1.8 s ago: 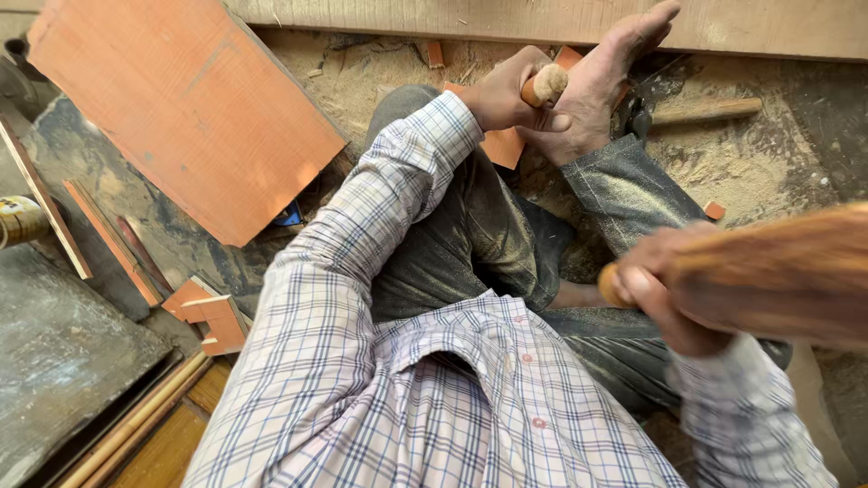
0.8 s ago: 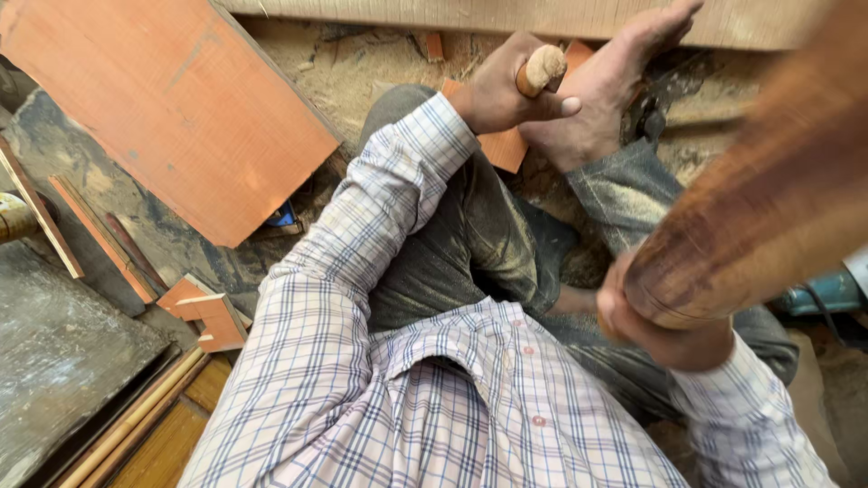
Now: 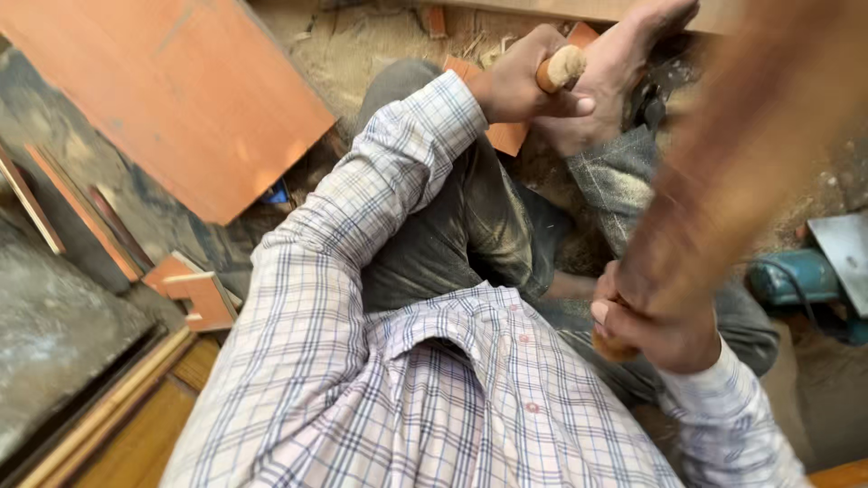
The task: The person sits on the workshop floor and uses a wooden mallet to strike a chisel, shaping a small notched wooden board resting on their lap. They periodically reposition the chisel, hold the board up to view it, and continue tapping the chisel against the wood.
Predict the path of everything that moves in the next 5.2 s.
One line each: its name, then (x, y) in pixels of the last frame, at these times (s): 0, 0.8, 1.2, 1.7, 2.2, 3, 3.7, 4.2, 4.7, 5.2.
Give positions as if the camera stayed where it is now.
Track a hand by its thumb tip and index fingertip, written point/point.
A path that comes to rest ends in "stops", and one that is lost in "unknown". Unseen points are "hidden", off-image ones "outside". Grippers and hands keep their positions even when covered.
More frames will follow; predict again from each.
wooden mallet: (732, 163) (757, 248) (572, 158) (748, 309) (696, 169) (660, 167) (610, 143) (655, 154) (717, 182) (724, 173)
wooden-handled chisel: (555, 75) (523, 53) (533, 70) (546, 89) (556, 50) (562, 98) (548, 45) (565, 57) (558, 58) (537, 90)
left hand: (585, 108)/(543, 93) (561, 85)/(526, 71) (561, 28)/outside (548, 132)/(566, 79) (558, 100)/(584, 60) (547, 136)/(576, 83) (587, 57)/(593, 45) (602, 75)/(594, 69) (598, 80)/(561, 82) (554, 121)/(537, 109)
right hand: (594, 303)/(602, 293) (600, 308)/(612, 302) (562, 284)/(563, 267) (619, 333)/(631, 321) (575, 304)/(580, 299) (560, 290)/(567, 281) (582, 279)/(587, 256) (594, 296)/(600, 282) (593, 300)/(601, 300) (594, 318)/(601, 319)

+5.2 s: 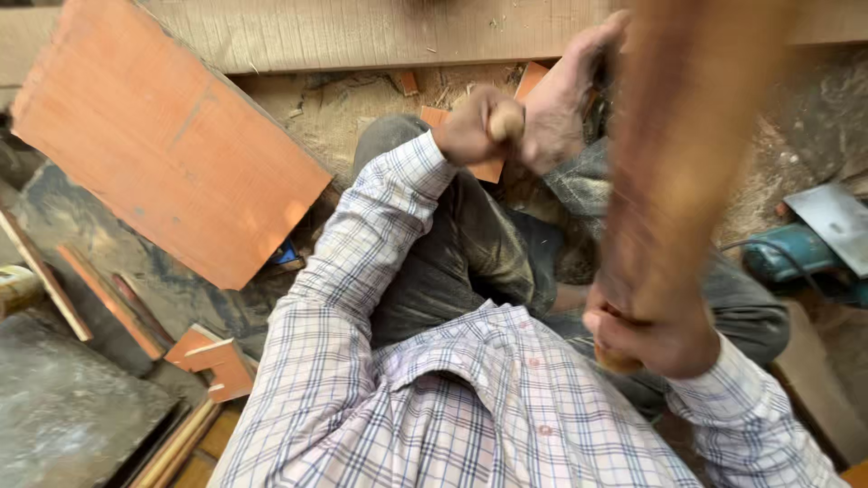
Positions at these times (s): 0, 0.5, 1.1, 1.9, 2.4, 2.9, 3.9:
wooden mallet: (678, 163) (608, 175) (703, 186) (606, 178) (587, 171) (622, 178) (565, 250)
wooden-handled chisel: (503, 123) (505, 107) (487, 98) (467, 80) (462, 64) (450, 83) (482, 64)
left hand: (524, 148)/(506, 139) (537, 134)/(523, 121) (526, 104)/(499, 105) (510, 91)/(489, 95) (498, 61)/(491, 69) (481, 76)/(466, 93) (521, 80)/(505, 82)
right hand: (594, 317)/(600, 317) (575, 306)/(579, 289) (579, 308)/(587, 312) (565, 303)/(572, 282) (565, 303)/(569, 286) (584, 292)/(595, 263) (542, 327)/(553, 316)

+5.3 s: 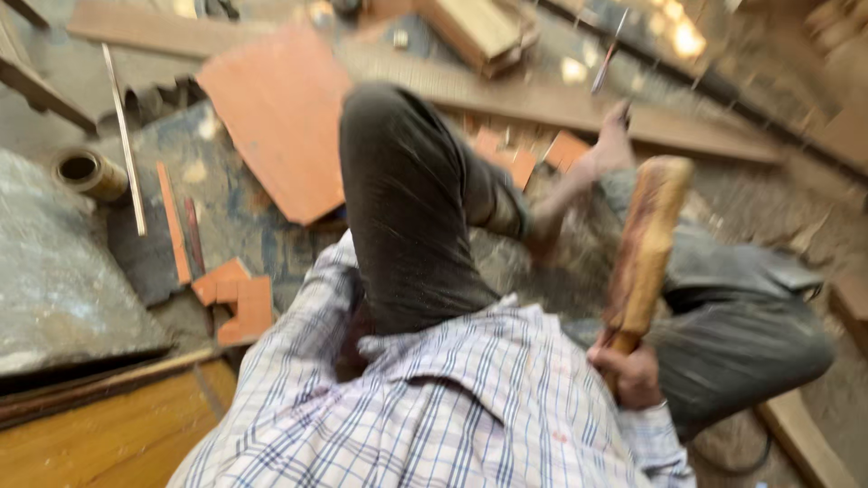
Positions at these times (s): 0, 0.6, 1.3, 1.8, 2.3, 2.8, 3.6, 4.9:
wooden mallet: (644, 271) (742, 219) (623, 228) (610, 203) (624, 201) stops
small orange notched board: (503, 157) (503, 157) (509, 170) (527, 183) (582, 180) (580, 196) (599, 200) (363, 90)
left hand: (394, 192)/(388, 194) (402, 180)/(399, 184) (479, 175)/(493, 137) (497, 183)/(490, 175) (528, 183)/(528, 197) (532, 215)/(539, 210) (537, 233)/(541, 217) (308, 151)/(302, 119)
right hand: (595, 352)/(599, 343) (695, 251)/(695, 255) (575, 244)/(592, 252) (545, 226)/(562, 214) (582, 199)/(576, 184) (578, 212)/(561, 197) (572, 213)/(559, 206) (549, 216)/(558, 216)

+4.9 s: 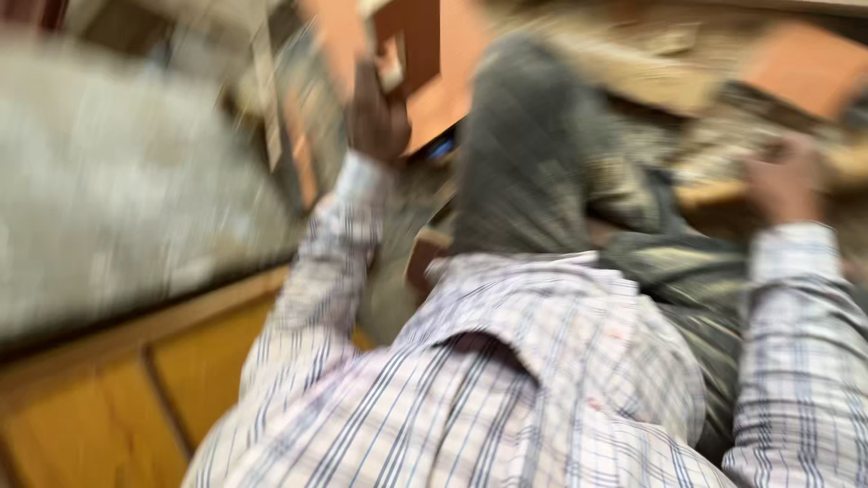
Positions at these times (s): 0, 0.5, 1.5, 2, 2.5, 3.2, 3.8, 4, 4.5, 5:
wooden mallet: (726, 194) (726, 194) (726, 194) (726, 194) (726, 194) (726, 194) (726, 194) (726, 194) (726, 194) (862, 164)
small orange notched board: (410, 41) (367, 226) (359, 217) (354, 210) stops
small orange board with saw slits: (806, 68) (806, 68) (754, 45) outside (651, 100) (669, 102) (672, 103) stops
left hand: (391, 88)/(378, 53) (342, 221)/(322, 215) (597, 69)/(586, 40) (598, 67)/(590, 47) (600, 73)/(590, 48) (667, 106)/(665, 88) (659, 98)/(682, 46) (651, 80)/(661, 69) (651, 105)/(656, 75) (641, 114)/(676, 55)
right hand: (742, 152)/(761, 152) (748, 120)/(828, 89) (771, 29)/(779, 37) outside (665, 54)/(639, 48) (630, 165)/(709, 102) (686, 104)/(733, 102) (682, 99)/(696, 121) (680, 119)/(709, 131) (749, 186)/outside

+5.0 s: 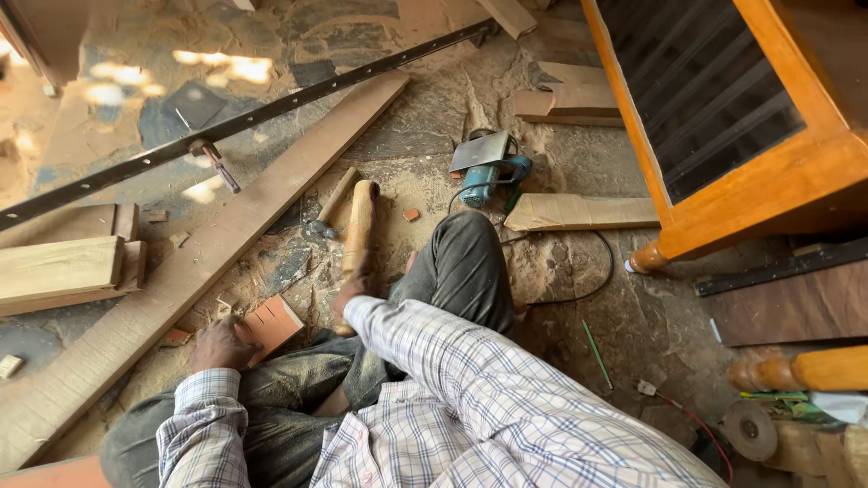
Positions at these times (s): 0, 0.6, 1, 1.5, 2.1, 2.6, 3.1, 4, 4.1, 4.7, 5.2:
wooden mallet: (358, 244) (375, 262) (434, 273) (468, 265) (402, 277) (392, 281) (377, 281) (394, 272) (395, 269) (379, 282) (389, 274)
wooden-handled chisel: hidden hidden hidden hidden hidden outside (230, 478) (251, 304) (249, 305) (214, 319) (247, 285)
left hand: (266, 347)/(237, 314) (173, 384)/(150, 371) (147, 336)/(170, 309) (31, 374)/(66, 344) outside/(125, 470) outside (258, 468)/(245, 460) (274, 298)/(248, 307) (271, 297)/(241, 307) (250, 301)/(243, 296) (259, 258)/(255, 273)
right hand: (340, 300)/(367, 247) (389, 319)/(390, 312) (475, 353)/(435, 322) (514, 386)/(465, 336) (433, 362)/(428, 348) (421, 338)/(408, 325) (418, 350)/(403, 334) (422, 351)/(422, 343) (426, 350)/(419, 338) (417, 352)/(421, 349) (426, 345)/(422, 332)

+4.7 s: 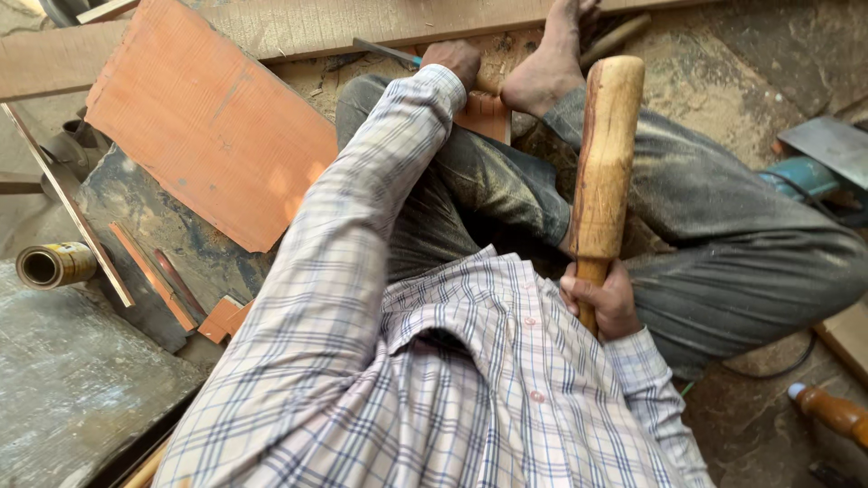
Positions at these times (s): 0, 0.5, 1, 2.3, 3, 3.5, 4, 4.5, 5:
wooden mallet: (602, 190) (612, 188) (620, 186) (646, 158) (667, 157) (739, 147) (855, 223) (600, 147) (617, 178)
wooden-handled chisel: (431, 66) (490, 69) hidden (506, 44) (479, 56) (499, 43) (513, 69) (489, 50) (495, 51)
left hand: (471, 80)/(469, 69) (527, 54)/(509, 64) unknown
right hand: (568, 280)/(570, 279) (578, 280)/(583, 265) (589, 279)/(595, 265) (595, 275)/(600, 262) (598, 287)/(601, 276) (634, 220)/(638, 227) (507, 56)/(512, 46) (573, 255)/(576, 252) (584, 270)/(585, 265)

